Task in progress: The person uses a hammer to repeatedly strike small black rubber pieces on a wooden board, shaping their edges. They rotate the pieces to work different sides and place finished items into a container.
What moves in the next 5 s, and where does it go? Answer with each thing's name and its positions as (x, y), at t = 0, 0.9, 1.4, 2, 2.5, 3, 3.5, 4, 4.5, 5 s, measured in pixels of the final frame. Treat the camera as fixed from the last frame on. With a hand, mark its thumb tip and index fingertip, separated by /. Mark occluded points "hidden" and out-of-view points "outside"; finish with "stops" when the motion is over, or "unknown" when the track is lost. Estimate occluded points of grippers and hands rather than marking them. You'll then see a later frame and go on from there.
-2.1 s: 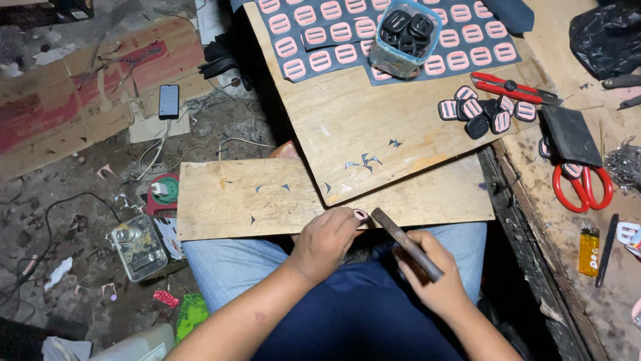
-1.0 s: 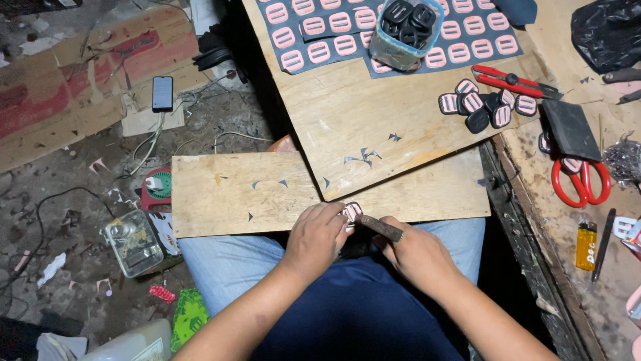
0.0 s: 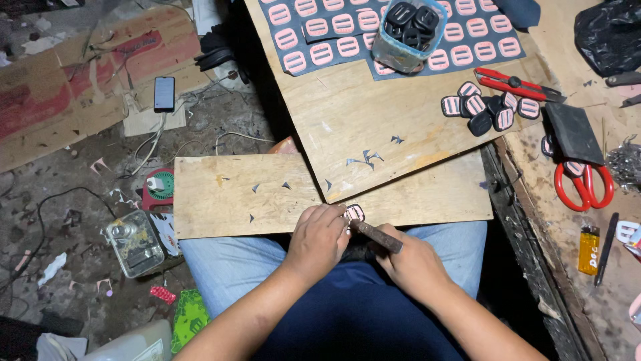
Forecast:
hammer with wooden handle: (378, 238) (393, 222) (415, 209) (426, 222) (426, 222) (426, 222) (426, 222) (414, 203) (422, 212) (396, 256)
black and pink buckle piece: (355, 214) (353, 216) (352, 220) (365, 222) (424, 26) (419, 27) stops
black and pink buckle piece: (481, 123) (481, 123) (481, 123) (481, 123) (481, 123) (480, 122) (441, 142) (347, 209) (343, 202) (354, 213)
left hand: (346, 234)/(345, 222) (349, 234)/(346, 219) (348, 235)/(354, 217) (354, 222)/(358, 223) (346, 229)/(343, 209) (361, 240)/(359, 241) (357, 224)/(364, 222) (345, 213)/(349, 200) (332, 207)/(336, 192) (348, 217)/(348, 208)
right hand: (374, 250)/(376, 234) (384, 232)/(394, 217) (410, 221)/(422, 200) (380, 232)/(380, 215) (434, 44)/(424, 51) (464, 118)/(494, 101) (444, 148)/(446, 131) (399, 212)/(410, 194) (412, 224)/(428, 213) (379, 256)/(374, 232)

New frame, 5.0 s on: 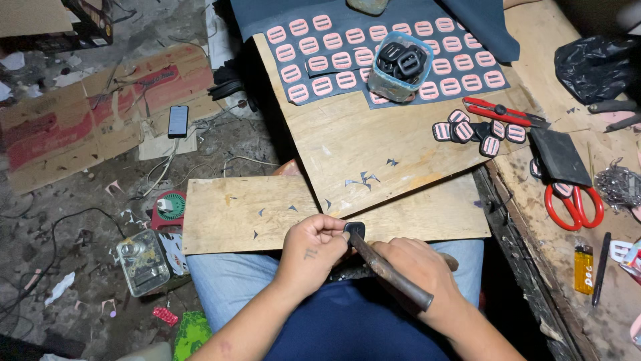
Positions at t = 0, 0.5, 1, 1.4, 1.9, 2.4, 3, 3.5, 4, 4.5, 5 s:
hammer with wooden handle: (393, 273) (394, 279) (412, 265) (410, 254) (399, 283) (395, 287) (413, 257) (391, 237) (371, 248) (375, 246) (388, 249)
black and pink buckle piece: (354, 232) (362, 255) (350, 235) (365, 246) (357, 241) (366, 260) (349, 230) (348, 230) (348, 232) (348, 231) (353, 235)
left hand: (347, 236)/(348, 228) (351, 253)/(354, 250) (346, 236)/(349, 224) (362, 252)/(359, 240) (348, 245)/(347, 237) (356, 262)/(357, 262) (352, 252)/(351, 238) (341, 245)/(344, 238) (334, 244)/(341, 231) (334, 242)/(340, 233) (353, 253)/(350, 243)
right hand: (376, 273)/(372, 249) (374, 282)/(374, 265) (380, 253)/(392, 247) (380, 254)/(389, 248) (368, 273)/(389, 269) (366, 280)/(385, 277) (396, 266)/(402, 251) (379, 249)/(376, 233) (365, 260)/(357, 240) (365, 257)/(359, 238) (380, 260)/(377, 240)

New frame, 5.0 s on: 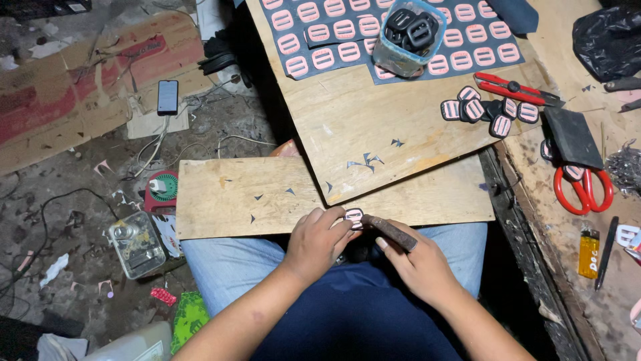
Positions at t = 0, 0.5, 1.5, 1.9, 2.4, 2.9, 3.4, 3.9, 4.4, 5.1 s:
hammer with wooden handle: (390, 233) (378, 230) (395, 219) (411, 240) (393, 253) (395, 253) (387, 260) (397, 251) (395, 253) (383, 270)
black and pink buckle piece: (354, 218) (353, 217) (353, 218) (353, 212) (359, 223) (354, 223) (361, 231) (349, 226) (345, 237) (355, 239)
left hand: (354, 237)/(350, 227) (349, 237)/(350, 224) (351, 235)/(347, 227) (344, 215)/(347, 206) (347, 227)/(355, 220) (344, 226)/(345, 221) (348, 234)/(352, 231) (343, 229)/(348, 213) (347, 240)/(352, 233) (347, 238)/(346, 226)
right hand: (381, 243)/(378, 223) (366, 238)/(363, 220) (398, 225)/(390, 209) (396, 248)/(398, 235) (379, 259)/(380, 242) (382, 257)/(385, 241) (374, 263)/(374, 247) (378, 258)/(382, 245) (375, 261)/(379, 249) (373, 268)/(375, 252)

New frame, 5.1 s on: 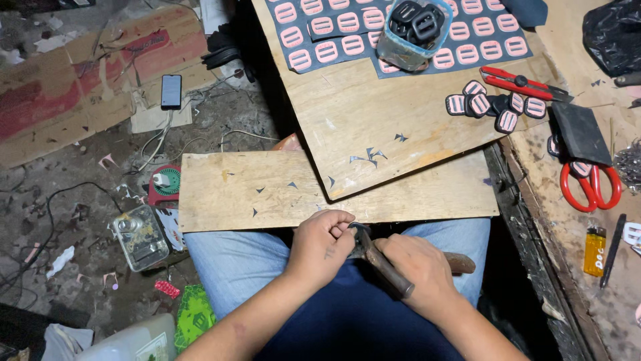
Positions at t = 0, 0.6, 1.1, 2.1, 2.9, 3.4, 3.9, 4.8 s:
hammer with wooden handle: (386, 266) (397, 252) (386, 267) (383, 213) (374, 229) (378, 230) (379, 219) (372, 220)
black and pink buckle piece: (358, 235) (350, 230) (362, 238) (354, 210) stops
right hand: (376, 263)/(377, 248) (374, 255)/(382, 248) (371, 264)/(375, 256) (379, 232)/(379, 211) (377, 241)/(370, 215) (379, 246)/(375, 212) (382, 237)/(379, 209) (370, 232)/(366, 207)

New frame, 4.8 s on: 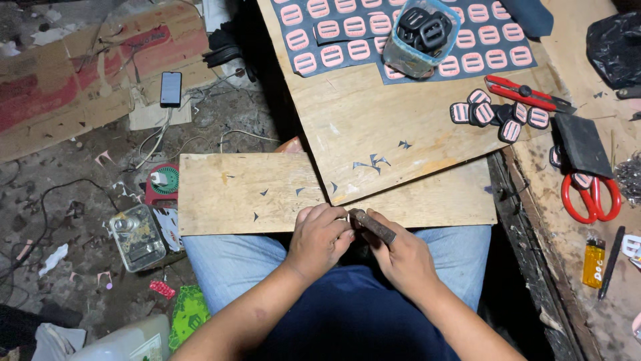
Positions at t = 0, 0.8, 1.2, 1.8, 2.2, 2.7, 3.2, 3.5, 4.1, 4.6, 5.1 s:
hammer with wooden handle: (375, 227) (415, 213) (419, 216) (431, 235) (431, 235) (431, 235) (417, 215) (423, 224) (408, 260) (395, 274) (396, 282)
black and pink buckle piece: (353, 218) (358, 219) (359, 223) (427, 34) (434, 34) stops
black and pink buckle piece: (483, 113) (483, 113) (483, 113) (486, 113) (488, 112) (491, 112) (353, 219) (349, 212) (358, 218) (365, 234) (353, 221)
left hand: (351, 236)/(349, 229) (355, 234)/(352, 225) (350, 223)/(348, 231) (350, 226)/(348, 215) (348, 226)/(348, 215) (349, 229)/(348, 215) (350, 221)/(353, 208) (346, 211)/(348, 200) (348, 218)/(350, 210) (356, 233)/(359, 227) (345, 219)/(350, 205)
right hand: (371, 238)/(368, 213) (411, 231)/(419, 201) (408, 227)/(416, 206) (434, 38)/(429, 33) (458, 110)/(479, 89) (485, 110)/(491, 99) (395, 228)/(401, 218) (418, 241)/(434, 226) (385, 264)/(390, 247) (379, 270)/(381, 248) (376, 271)/(385, 258)

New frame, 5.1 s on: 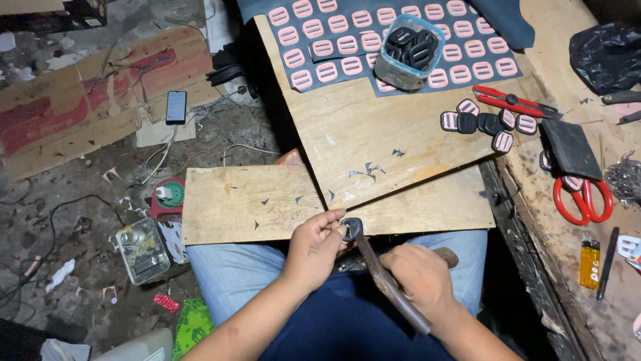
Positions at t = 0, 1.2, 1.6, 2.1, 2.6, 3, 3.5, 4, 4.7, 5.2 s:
hammer with wooden handle: (393, 285) (395, 286) (403, 286) (422, 259) (397, 232) (372, 234) (373, 240) (376, 246) (381, 234) (397, 232)
black and pink buckle piece: (352, 229) (365, 243) (369, 255) (348, 223) stops
left hand: (344, 227)/(348, 213) (357, 249)/(358, 241) (355, 253)/(357, 252) (346, 241)/(347, 231) (344, 235)/(345, 229) (340, 235)/(343, 224) (333, 235)/(343, 223) (345, 244)/(346, 234) (348, 245)/(347, 235) (344, 234)/(342, 229)
right hand: (375, 277)/(383, 264) (363, 276)/(378, 269) (372, 279)/(391, 281) (396, 260)/(407, 250) (389, 252)/(392, 231) (368, 252)/(369, 224) (368, 259)/(367, 230) (376, 262)/(373, 233) (372, 245)/(375, 219) (404, 247)/(399, 230)

